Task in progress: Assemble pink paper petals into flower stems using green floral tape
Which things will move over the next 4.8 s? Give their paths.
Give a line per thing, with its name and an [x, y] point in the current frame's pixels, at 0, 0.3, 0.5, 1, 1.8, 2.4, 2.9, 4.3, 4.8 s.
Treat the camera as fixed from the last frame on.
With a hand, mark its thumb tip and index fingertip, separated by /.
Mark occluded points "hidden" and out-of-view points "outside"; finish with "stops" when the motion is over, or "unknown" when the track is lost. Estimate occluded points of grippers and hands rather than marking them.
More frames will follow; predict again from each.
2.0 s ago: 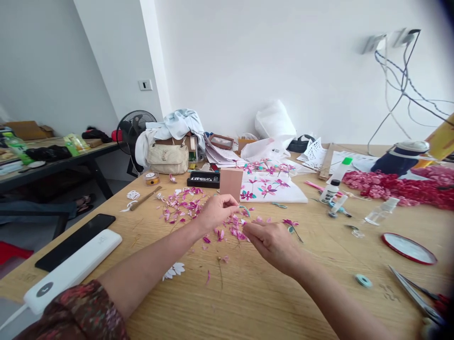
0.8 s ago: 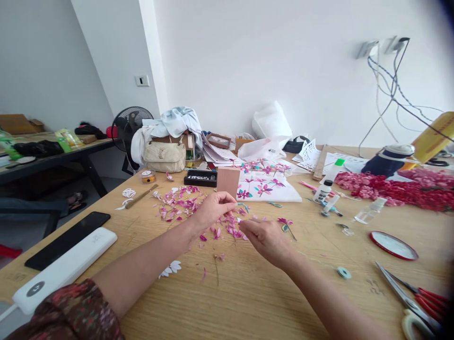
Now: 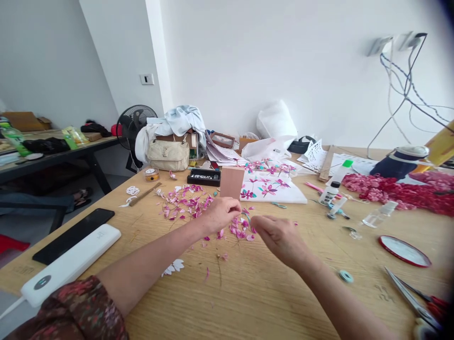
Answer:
thin wire stem with teal leaf: [245, 213] [255, 223] [247, 208] [254, 215] [246, 207] [248, 209] [252, 219] [252, 210] [252, 213]
left hand: [240, 214]/[241, 218] [254, 223]/[251, 224] [245, 210]/[242, 211] [252, 217]/[249, 218] [243, 209]/[242, 210] [246, 210]/[244, 212] [251, 220]/[249, 220] [249, 209]/[247, 213] [249, 215]/[247, 218]
right hand: [256, 223]/[256, 234] [256, 219]/[259, 231] [248, 228]/[250, 241] [253, 223]/[255, 235] [248, 230]/[248, 239] [248, 228]/[248, 239] [255, 217]/[260, 230] [247, 213]/[250, 217] [248, 213]/[246, 216]

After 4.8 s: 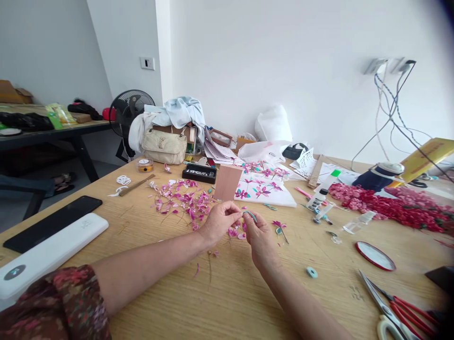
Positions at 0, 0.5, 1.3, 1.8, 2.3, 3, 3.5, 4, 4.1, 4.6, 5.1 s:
thin wire stem with teal leaf: [248, 212] [263, 207] [269, 206] [268, 206] [269, 206] [260, 209] [258, 211] [258, 210] [254, 208] [244, 211] [244, 205]
right hand: [244, 213]/[240, 215] [258, 207]/[256, 211] [265, 204]/[263, 209] [264, 203]/[262, 208] [264, 205]/[260, 210] [257, 208]/[253, 211] [254, 209]/[254, 212] [254, 209]/[253, 212] [252, 209]/[249, 214] [247, 220]/[248, 231] [245, 231]/[246, 242]

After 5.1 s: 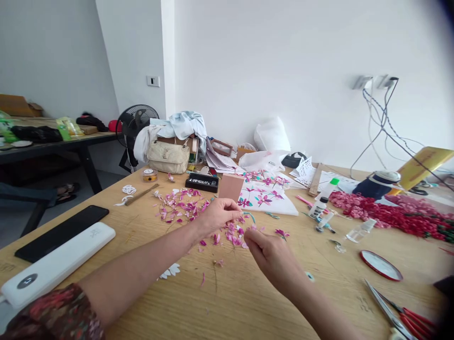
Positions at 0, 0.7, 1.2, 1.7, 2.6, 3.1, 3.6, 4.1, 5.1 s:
thin wire stem with teal leaf: [248, 213] [248, 228] [248, 228] [248, 224] [257, 236] [252, 236] [246, 232] [242, 226] [249, 227]
left hand: [246, 216]/[243, 219] [246, 230]/[245, 232] [245, 229]/[244, 232] [244, 226]/[244, 229] [252, 235]/[249, 237] [247, 234]/[247, 237] [241, 232]/[241, 236] [238, 225]/[237, 228] [246, 227]/[244, 228]
right hand: [249, 239]/[251, 250] [260, 234]/[260, 246] [256, 242]/[255, 253] [250, 244]/[249, 254] [258, 219]/[257, 229] [260, 219]/[259, 229] [257, 230]/[255, 239] [251, 245]/[250, 257] [248, 226]/[247, 236]

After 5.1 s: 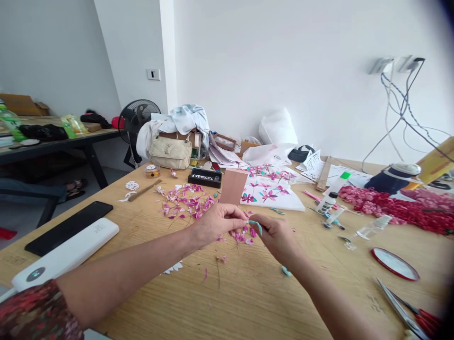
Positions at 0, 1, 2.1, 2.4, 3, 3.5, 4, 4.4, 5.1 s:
thin wire stem with teal leaf: [253, 223] [251, 231] [246, 216] [250, 237] [241, 209] [241, 206] [239, 219] [249, 218] [244, 215]
left hand: [249, 223]/[248, 224] [245, 229]/[247, 235] [241, 218]/[240, 221] [244, 231]/[246, 237] [239, 209]/[234, 211] [238, 206]/[235, 209] [233, 216]/[234, 222] [244, 218]/[241, 220] [240, 217]/[238, 220]
right hand: [252, 222]/[251, 232] [261, 224]/[258, 233] [247, 242]/[246, 254] [257, 218]/[254, 227] [264, 239]/[259, 239] [236, 216]/[237, 213] [242, 229]/[240, 239] [245, 224]/[243, 233] [247, 238]/[245, 250]

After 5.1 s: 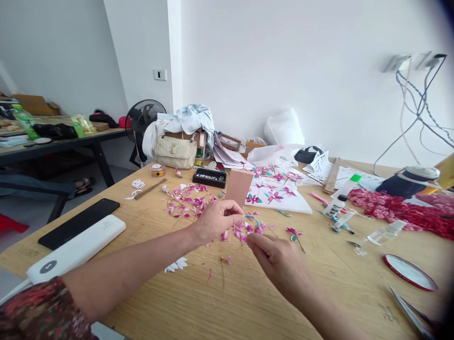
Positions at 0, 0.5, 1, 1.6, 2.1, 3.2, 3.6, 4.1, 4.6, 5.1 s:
thin wire stem with teal leaf: [250, 216] [254, 222] [264, 235] [262, 231] [260, 240] [245, 205] [247, 202] [251, 206] stops
left hand: [246, 218]/[243, 221] [251, 223]/[246, 225] [256, 233]/[254, 237] [256, 230]/[254, 233] [253, 236]/[253, 241] [241, 206]/[240, 209] [241, 205]/[240, 208] [244, 210]/[243, 212] stops
right hand: [253, 240]/[251, 252] [255, 230]/[254, 241] [258, 221]/[254, 230] [258, 223]/[256, 233] [261, 221]/[258, 230] [239, 211]/[243, 212] [243, 205]/[245, 208] [248, 205]/[250, 209] stops

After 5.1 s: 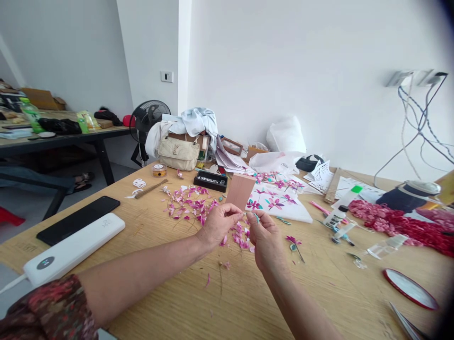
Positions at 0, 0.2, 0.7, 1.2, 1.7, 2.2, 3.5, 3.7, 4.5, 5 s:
thin wire stem with teal leaf: [252, 214] [251, 213] [242, 217] [247, 217] [252, 227] [257, 234] [258, 239] [251, 227] [252, 232] [250, 222]
left hand: [246, 214]/[243, 219] [246, 215]/[243, 219] [235, 215]/[236, 222] [243, 219]/[240, 222] [247, 226]/[244, 228] [251, 233]/[246, 234] [251, 236]/[249, 239] [247, 226]/[245, 229] [244, 228]/[246, 233] [243, 223]/[243, 226]
right hand: [249, 212]/[250, 217] [248, 212]/[250, 217] [241, 234]/[241, 244] [245, 236]/[242, 245] [253, 228]/[251, 238] [259, 220]/[257, 228] [257, 223]/[253, 231] [245, 246]/[245, 259] [247, 249]/[245, 261] [245, 245]/[244, 257]

